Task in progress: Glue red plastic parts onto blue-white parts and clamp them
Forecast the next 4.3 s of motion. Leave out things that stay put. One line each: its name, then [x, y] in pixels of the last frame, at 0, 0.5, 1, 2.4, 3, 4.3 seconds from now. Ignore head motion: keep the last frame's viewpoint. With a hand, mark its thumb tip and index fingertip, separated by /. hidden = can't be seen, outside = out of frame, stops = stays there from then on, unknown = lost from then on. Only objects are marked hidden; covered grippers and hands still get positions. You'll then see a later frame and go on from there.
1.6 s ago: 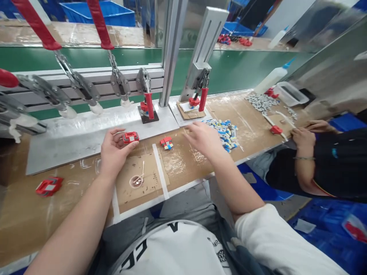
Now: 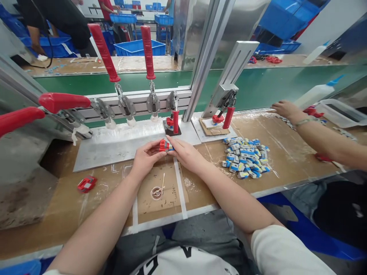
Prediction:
red plastic part: [164, 145] [169, 141] [206, 129] [216, 114] [215, 115] [216, 118]
red and blue-white assembled toy: [217, 119] [217, 119] [217, 119] hidden hidden [197, 139]
red-handled toggle clamp with upright bracket: [228, 118] [228, 118] [240, 113] [251, 57] [242, 114] [227, 117]
left hand: [167, 153]/[164, 141] [172, 146]/[168, 133] [219, 133]/[206, 127] [224, 119]/[216, 115] [221, 122]/[214, 116] [98, 187]/[94, 185]
right hand: [169, 153]/[163, 134] [168, 149]/[167, 132] [247, 100]/[243, 108] [258, 50]/[251, 50] [235, 121]/[233, 109] [196, 144]/[192, 136]

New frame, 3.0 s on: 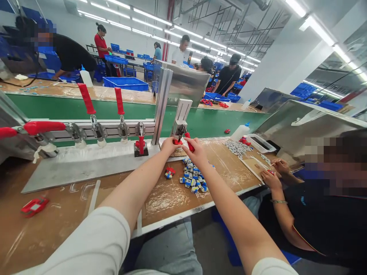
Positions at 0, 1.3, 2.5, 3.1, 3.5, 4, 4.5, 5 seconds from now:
red and blue-white assembled toy: hidden [162, 160] [151, 150] [152, 150] [150, 159] [153, 155] [142, 161] [133, 165]
red-handled toggle clamp: [142, 145] [142, 145] [142, 145] [142, 145] [142, 145] [144, 141] [146, 137] [146, 137]
left hand: [182, 147]/[177, 143] [53, 203]/[48, 205] unknown
right hand: [183, 147]/[183, 139] [160, 164]/[158, 158] [146, 153]/[148, 147] [150, 152]/[150, 145] [152, 150]/[145, 149] [148, 147]/[141, 153] unknown

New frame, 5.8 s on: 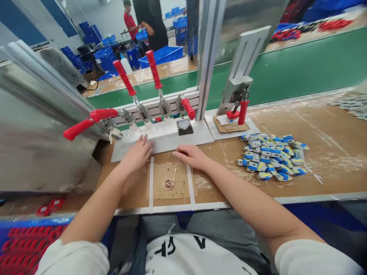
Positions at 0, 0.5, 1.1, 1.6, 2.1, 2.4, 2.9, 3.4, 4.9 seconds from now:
red plastic part: [119, 173] [120, 173] [165, 158] [165, 161] [166, 161] [166, 161] [164, 154] [162, 155] [164, 165]
blue-white plastic part: hidden hidden hidden hidden hidden hidden hidden [226, 153] [171, 159]
left hand: [150, 150]/[151, 142] [127, 173]/[123, 169] [171, 163]/[170, 155] [171, 165]/[173, 157] [171, 165]/[172, 157] [172, 164]/[173, 156] [169, 158]/[164, 147] [166, 160]/[162, 147] [171, 149]/[167, 162]
right hand: [173, 155]/[179, 159] [167, 184]/[180, 182] [167, 180]/[180, 180] [172, 149]/[184, 156] [175, 150]/[185, 157] [172, 151]/[183, 157] [180, 166]/[186, 163] [221, 158]/[218, 151] [184, 160]/[167, 157]

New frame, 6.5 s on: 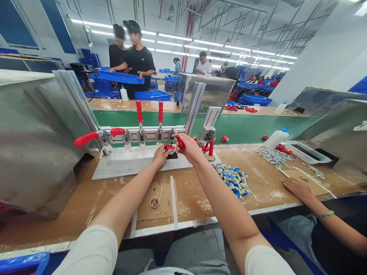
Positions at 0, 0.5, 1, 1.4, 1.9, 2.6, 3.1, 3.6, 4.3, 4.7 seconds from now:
red-handled toggle clamp: [180, 142] [181, 142] [182, 143] [181, 139] [178, 146] [178, 148] [176, 147] [178, 145] [175, 148] [175, 148]
red-handled toggle clamp with upright bracket: [211, 148] [211, 148] [211, 148] [211, 148] [211, 148] [211, 148] [211, 148] [211, 148] [216, 128] [219, 116]
right hand: [177, 134]/[173, 136] [179, 135]/[174, 137] [179, 135]/[175, 137] [176, 129]/[174, 132] [176, 144]/[173, 142] [176, 147]/[172, 147] [175, 147]/[172, 153] [172, 151]/[172, 155] unknown

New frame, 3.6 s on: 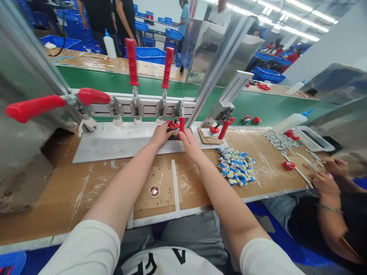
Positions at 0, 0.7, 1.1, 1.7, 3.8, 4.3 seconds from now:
red plastic part: hidden hidden hidden hidden [99, 176] [145, 142]
red plastic part: hidden hidden hidden hidden [99, 180] [83, 183]
red-handled toggle clamp with upright bracket: [224, 130] [236, 103] [244, 86] stops
left hand: [173, 131]/[171, 123] [175, 132]/[171, 121] [175, 130]/[171, 121] [175, 130]/[170, 122] [109, 183]/[107, 168] [152, 145]/[147, 138]

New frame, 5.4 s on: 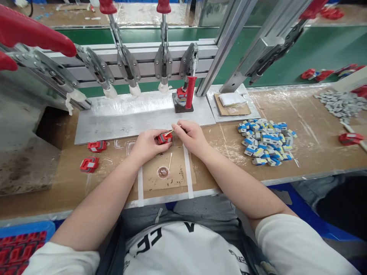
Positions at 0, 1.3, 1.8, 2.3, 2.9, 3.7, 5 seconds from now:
red plastic part: [164, 138] [157, 129] [157, 126] [158, 130] [160, 126] [190, 100] [237, 88]
blue-white plastic part: hidden hidden [242, 124] [175, 115] [170, 124] [203, 102] hidden
red-handled toggle clamp with upright bracket: [314, 8] [314, 8] [314, 8] [314, 8] [314, 8] [314, 8] [267, 81]
left hand: [169, 144]/[170, 138] [168, 132]/[163, 122] [170, 133]/[160, 122] [168, 138]/[163, 124] [169, 136]/[158, 128] [206, 113]/[197, 89] [243, 96]/[238, 93]
right hand: [171, 124]/[182, 135] [180, 140]/[189, 139] [241, 130]/[240, 130] [171, 121]/[171, 112] [168, 129]/[166, 122] [210, 111]/[193, 102] [283, 91]/[285, 71]

